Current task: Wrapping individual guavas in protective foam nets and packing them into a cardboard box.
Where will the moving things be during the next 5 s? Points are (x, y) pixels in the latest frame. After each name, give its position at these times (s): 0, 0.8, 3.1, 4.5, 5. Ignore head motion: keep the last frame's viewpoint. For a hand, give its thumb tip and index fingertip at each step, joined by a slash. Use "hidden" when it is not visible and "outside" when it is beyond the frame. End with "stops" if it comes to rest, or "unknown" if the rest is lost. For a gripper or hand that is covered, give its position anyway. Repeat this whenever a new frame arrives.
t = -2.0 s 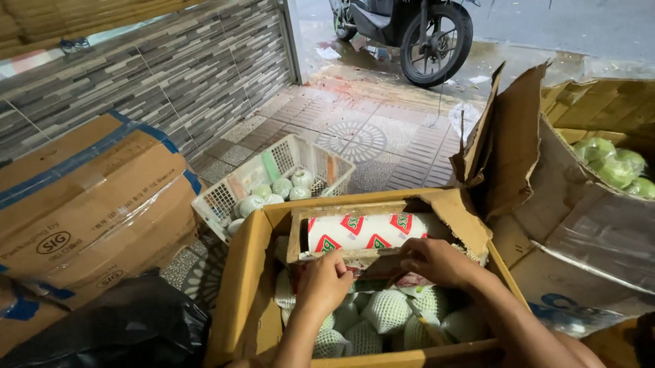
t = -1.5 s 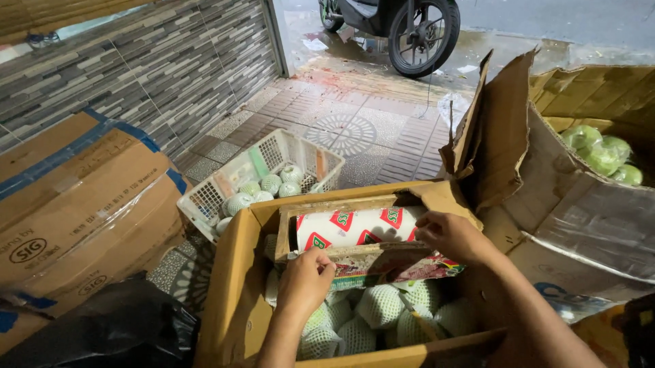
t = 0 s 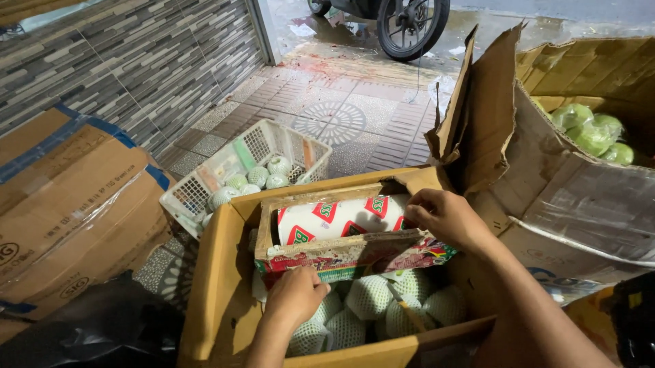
green guava in white foam net: hidden (294, 309) (329, 302) (332, 248) (334, 244)
left hand: (329, 287)/(306, 294) (313, 322)/(316, 325) (331, 317)/(332, 305) (300, 237)/(327, 228) (301, 225)/(330, 230)
right hand: (411, 209)/(409, 217) (405, 212)/(402, 216) (379, 213)/(379, 214) (363, 261)/(354, 222) (353, 266)/(354, 251)

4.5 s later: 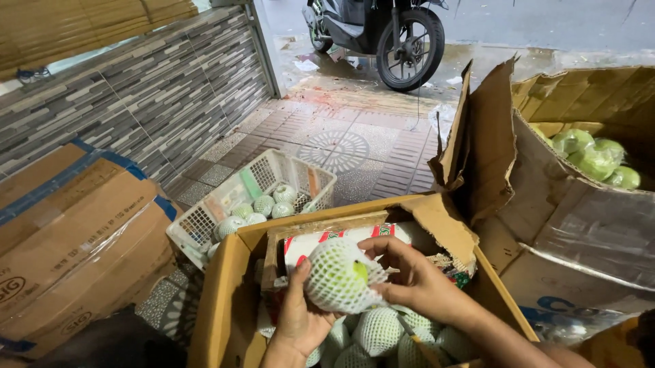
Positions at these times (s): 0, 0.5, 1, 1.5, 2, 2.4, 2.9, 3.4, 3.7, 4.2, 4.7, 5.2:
green guava in white foam net: (339, 276) (340, 272) (355, 275) (357, 276) (368, 247) (374, 246) (359, 273) (331, 271) (343, 268) (357, 265) (365, 257) (363, 257)
left hand: (306, 265)/(333, 255) (308, 253)/(336, 258) (329, 261)/(340, 261) (325, 255)/(327, 254) (361, 286)/(355, 286) (376, 293)/(374, 291) (322, 267)/(294, 228) (308, 251)/(319, 249) (303, 255)/(334, 251) (320, 254)/(338, 253) (341, 268)/(332, 277) (333, 264)/(330, 275)
right hand: (370, 289)/(360, 249) (361, 295)/(361, 279) (375, 305)/(361, 264) (360, 307)/(349, 253) (360, 281)/(377, 228) (359, 284)/(375, 234) (351, 306)/(358, 250) (388, 256)/(380, 232) (346, 312)/(351, 243) (373, 264)/(364, 230) (386, 241)/(369, 235) (386, 243)/(370, 233)

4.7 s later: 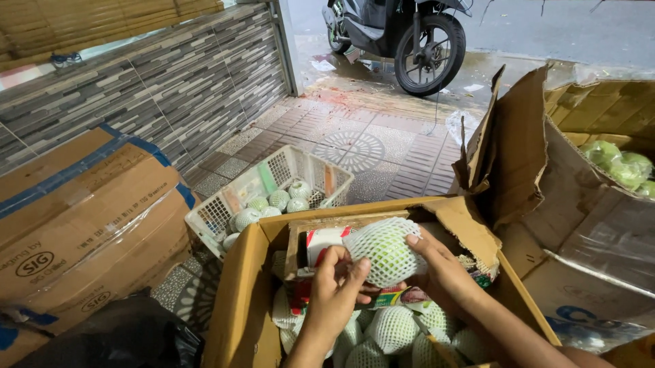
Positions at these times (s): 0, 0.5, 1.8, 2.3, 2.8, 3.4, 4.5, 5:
green guava in white foam net: (387, 252) (384, 253) (372, 258) (378, 264) (375, 265) (366, 263) (448, 212) (463, 202)
left hand: (364, 262)/(353, 270) (355, 257)/(351, 269) (365, 262)/(356, 252) (370, 264)/(352, 250) (372, 265)/(358, 253) (368, 269)/(359, 255) (381, 250)/(375, 243) (412, 243)/(419, 238)
right hand: (409, 238)/(390, 232) (410, 240)/(391, 230) (412, 260)/(413, 202) (377, 293)/(377, 236) (374, 296)/(375, 235) (372, 306)/(361, 269) (447, 209)/(454, 188) (460, 181)/(473, 183)

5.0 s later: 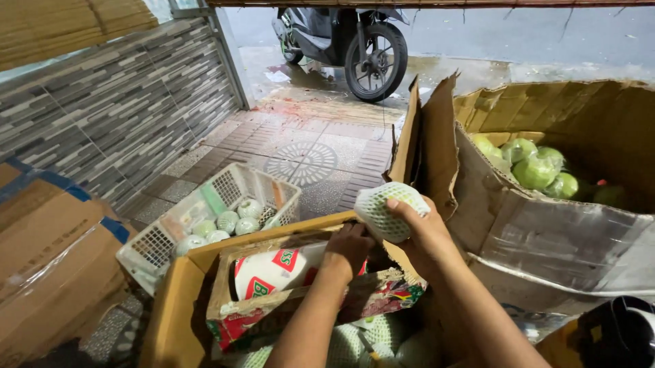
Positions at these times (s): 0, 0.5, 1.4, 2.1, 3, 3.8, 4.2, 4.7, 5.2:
green guava in white foam net: (392, 212) (393, 223) (362, 247) (368, 229) (390, 223) (369, 248) (376, 245) (329, 288) (318, 288)
sheet of clear cling film: hidden hidden hidden hidden hidden hidden (331, 237) (334, 236) (346, 238)
left hand: (361, 253)/(368, 247) (361, 225)/(360, 224) (266, 246)/(267, 225) (253, 232)/(254, 236) (308, 245)/(291, 237) (344, 250)/(351, 227) (338, 208)/(341, 208) (331, 205)/(333, 214) (339, 213)/(344, 213)
right hand: (383, 193)/(404, 191) (386, 235)/(392, 205) (354, 263)/(350, 230) (363, 231)/(364, 220) (409, 224)/(384, 205) (388, 258)/(367, 225) (384, 242)/(371, 221) (340, 281)/(329, 274) (322, 259)/(319, 276)

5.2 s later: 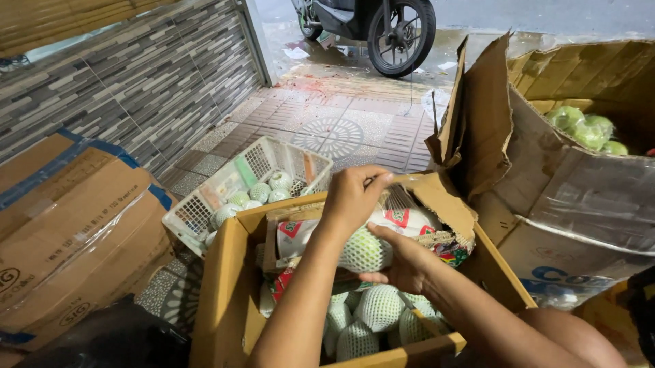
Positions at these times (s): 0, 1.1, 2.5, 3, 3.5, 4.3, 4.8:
green guava in white foam net: (363, 249) (379, 230) (378, 237) (379, 236) (379, 238) (379, 238) (376, 232)
sheet of clear cling film: (397, 199) (357, 231) (346, 242) (350, 240) (349, 242) (375, 241) (391, 247)
left hand: (391, 175)/(395, 176) (413, 255)/(407, 258) (362, 278)/(360, 262) (381, 273)/(379, 271) (358, 265)/(356, 264) (366, 212)/(367, 230) (367, 206)/(354, 230)
right hand: (369, 222)/(362, 240) (407, 202)/(380, 230) (385, 221)/(379, 229) (386, 218)/(378, 229) (386, 218)/(378, 230) (379, 230)/(371, 222) (403, 261)/(397, 261)

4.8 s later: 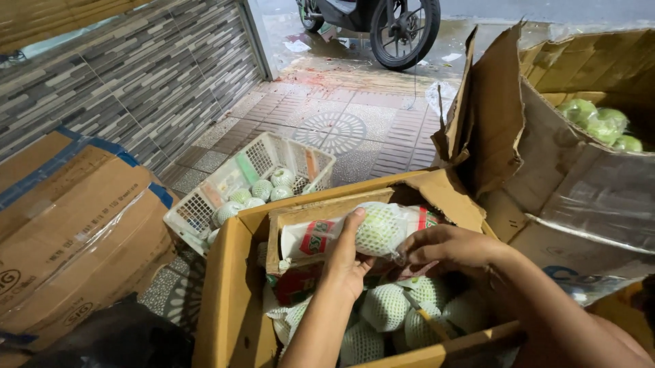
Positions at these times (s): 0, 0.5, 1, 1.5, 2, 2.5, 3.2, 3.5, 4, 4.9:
green guava in white foam net: (377, 230) (374, 228) (378, 228) (380, 231) (382, 236) (386, 247) (387, 268) (390, 281) (386, 278) (397, 277)
sheet of clear cling film: (392, 245) (389, 240) (378, 232) (363, 230) (358, 235) (386, 243) (366, 265) (362, 278) (350, 279) (344, 266)
left hand: (366, 204)/(354, 228) (366, 206)/(352, 225) (379, 208)/(358, 215) (392, 243)/(375, 222) (389, 261)/(358, 235) (372, 222)/(380, 242) (383, 255)/(373, 253) (391, 274)/(370, 265) (389, 279)/(365, 258) (389, 279)/(382, 270)
right hand: (404, 260)/(398, 260) (393, 250)/(394, 259) (391, 240)/(392, 256) (396, 211)/(380, 234) (392, 229)/(381, 231) (384, 262)/(384, 237) (448, 315)/(446, 315) (448, 313)/(444, 312) (448, 312)/(442, 310) (351, 254)/(331, 249)

